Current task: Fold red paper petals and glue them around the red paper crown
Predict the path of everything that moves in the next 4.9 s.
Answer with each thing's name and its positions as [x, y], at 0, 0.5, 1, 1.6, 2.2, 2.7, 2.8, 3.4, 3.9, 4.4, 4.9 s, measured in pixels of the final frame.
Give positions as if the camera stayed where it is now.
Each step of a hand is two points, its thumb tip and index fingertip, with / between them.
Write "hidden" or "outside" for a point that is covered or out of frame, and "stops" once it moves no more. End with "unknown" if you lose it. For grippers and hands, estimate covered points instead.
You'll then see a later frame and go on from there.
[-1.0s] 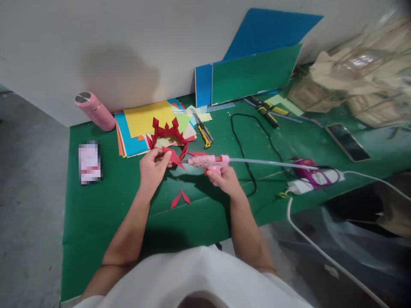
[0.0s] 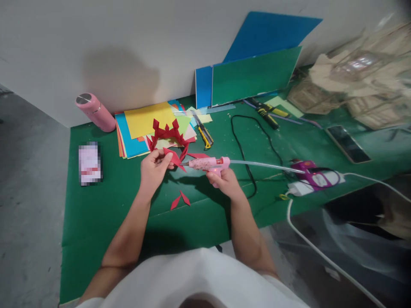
pink hot glue gun: [213, 164] [212, 165] [213, 164] [214, 165] [227, 154] [219, 156] [219, 155] [214, 158] stops
red paper crown: [168, 143] [168, 143] [168, 143] [168, 143] [168, 143] [168, 143] [168, 143] [168, 143] [168, 143] [169, 146] [168, 151]
large red paper petal: [175, 159] [171, 157] [170, 156] [169, 155] [165, 154] [165, 156] [166, 158] [173, 168] [179, 173] [180, 170] [197, 151]
left hand: [173, 153]/[170, 155] [168, 151]/[166, 153] [166, 150]/[164, 151] [166, 149]/[163, 151] [162, 147]/[156, 149] [162, 148]/[151, 146] [163, 149]/[153, 148] [173, 161]/[168, 158] [161, 173]/[163, 175] [159, 173]/[156, 169] [167, 164]/[163, 158]
right hand: [205, 172]/[212, 183] [206, 172]/[212, 183] [206, 173]/[211, 182] [206, 173]/[212, 183] [219, 161]/[225, 156] [216, 158]/[229, 159] [215, 158]/[227, 162] [210, 158]/[208, 161] [178, 165]/[180, 169] [178, 160]/[178, 162] [200, 137]/[197, 142]

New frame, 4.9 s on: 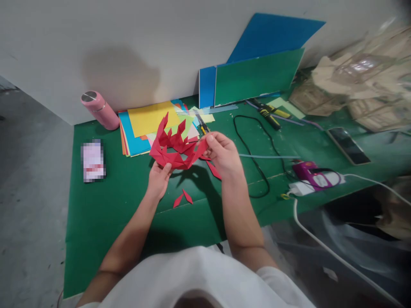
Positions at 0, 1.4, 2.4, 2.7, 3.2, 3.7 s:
red paper crown: [173, 149] [172, 157] [170, 155] stops
large red paper petal: [201, 149] [185, 156] [182, 153] [182, 154] [183, 156] [179, 156]
right hand: [205, 135]/[201, 141] [184, 144]/[184, 147] [178, 163]/[175, 148] [179, 162]/[175, 148] [179, 165]/[175, 150] [176, 164]/[172, 147]

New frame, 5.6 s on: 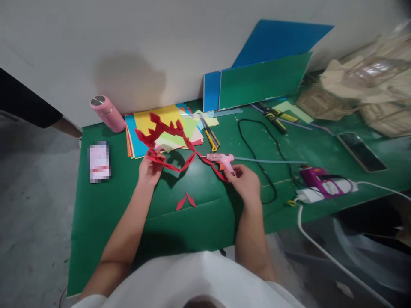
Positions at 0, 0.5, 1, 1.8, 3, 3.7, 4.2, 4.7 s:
pink hot glue gun: [223, 161] [231, 154] [225, 154] [215, 162] [213, 162] [214, 162] stops
small red paper petal: [191, 200] [191, 200] [187, 190] [180, 173] stops
left hand: [156, 149]/[154, 147] [159, 178]/[158, 170] [193, 197]/[195, 198] [182, 174]/[178, 171] [183, 175]/[180, 171] [182, 174]/[178, 171] stops
right hand: [224, 170]/[229, 171] [229, 165]/[235, 162] [221, 165]/[226, 159] [206, 174]/[218, 168] [210, 170]/[217, 175] [211, 170]/[217, 174] [213, 169]/[218, 172] [214, 170]/[221, 175]

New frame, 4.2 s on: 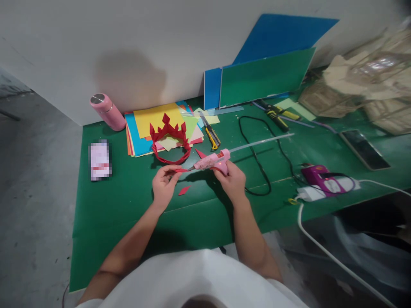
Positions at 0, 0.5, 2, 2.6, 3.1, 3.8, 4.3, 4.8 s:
pink hot glue gun: [216, 160] [217, 160] [219, 160] [224, 156] [222, 158] stops
red paper crown: [170, 142] [170, 142] [170, 142] [170, 142] [170, 142] [170, 142] [174, 144] [177, 152]
small red paper petal: [181, 170] [181, 170] [181, 171] [180, 173] [183, 177] [176, 170] [185, 167] [188, 156]
left hand: [181, 172]/[178, 169] [181, 172]/[177, 169] [180, 171]/[176, 169] [180, 174]/[176, 171] [183, 177]/[176, 172] [163, 169]/[160, 167] [167, 164]/[167, 160] [175, 168]/[172, 165]
right hand: [214, 168]/[219, 171] [214, 168]/[221, 173] [210, 170]/[222, 169] [229, 160]/[228, 162] [199, 169]/[195, 170] [176, 167]/[175, 170] [184, 160]/[185, 161] [190, 148]/[190, 148]

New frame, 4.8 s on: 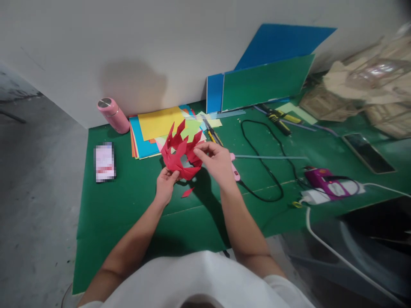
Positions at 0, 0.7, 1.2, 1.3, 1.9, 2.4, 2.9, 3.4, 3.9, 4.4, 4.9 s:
small red paper petal: [192, 157] [185, 165] [183, 165] [182, 165] [182, 168] hidden hidden hidden hidden hidden hidden
left hand: [179, 170]/[176, 166] [179, 169]/[175, 165] [178, 169]/[174, 165] [178, 169]/[174, 165] [177, 169]/[173, 166] [177, 170]/[173, 166] [177, 170]/[172, 166] [176, 170]/[171, 164] [175, 169]/[171, 161] [173, 165]/[172, 163] [165, 162]/[161, 160]
right hand: [194, 150]/[194, 151] [188, 160]/[187, 162] [185, 162]/[185, 163] [185, 162]/[185, 164] [180, 170]/[182, 154] [182, 171]/[180, 157] [182, 170]/[179, 157] [181, 170]/[176, 157] [179, 170]/[176, 157] [178, 165]/[175, 150] [182, 165]/[182, 144]

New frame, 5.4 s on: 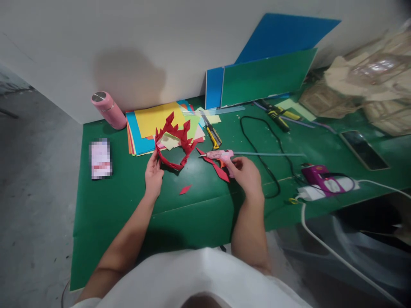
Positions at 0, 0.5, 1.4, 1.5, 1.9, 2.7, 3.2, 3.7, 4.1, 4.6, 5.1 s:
pink hot glue gun: [223, 157] [226, 154] [236, 146] [235, 147] [226, 153] [219, 157] [219, 157] [218, 157] [219, 157] stops
large red paper petal: [205, 157] [205, 157] [203, 171] [196, 170] [184, 167] [182, 167] [183, 166] [183, 166] [181, 166] [180, 165] [178, 164]
left hand: [167, 168]/[157, 152] [194, 186]/[201, 185] [206, 171]/[207, 171] [200, 172]/[199, 170] [182, 169]/[185, 163] [181, 164]/[184, 162] [180, 164]/[183, 161] [179, 163]/[182, 160] [179, 163]/[181, 161] [177, 161]/[180, 160] [173, 161]/[176, 158]
right hand: [225, 161]/[231, 163] [228, 160]/[228, 159] [230, 154]/[235, 153] [227, 156]/[234, 154] [216, 163]/[226, 160] [214, 166]/[225, 170] [215, 166]/[226, 171] [215, 166]/[224, 170] [216, 166]/[224, 171] [218, 165]/[227, 170] [220, 165]/[229, 170]

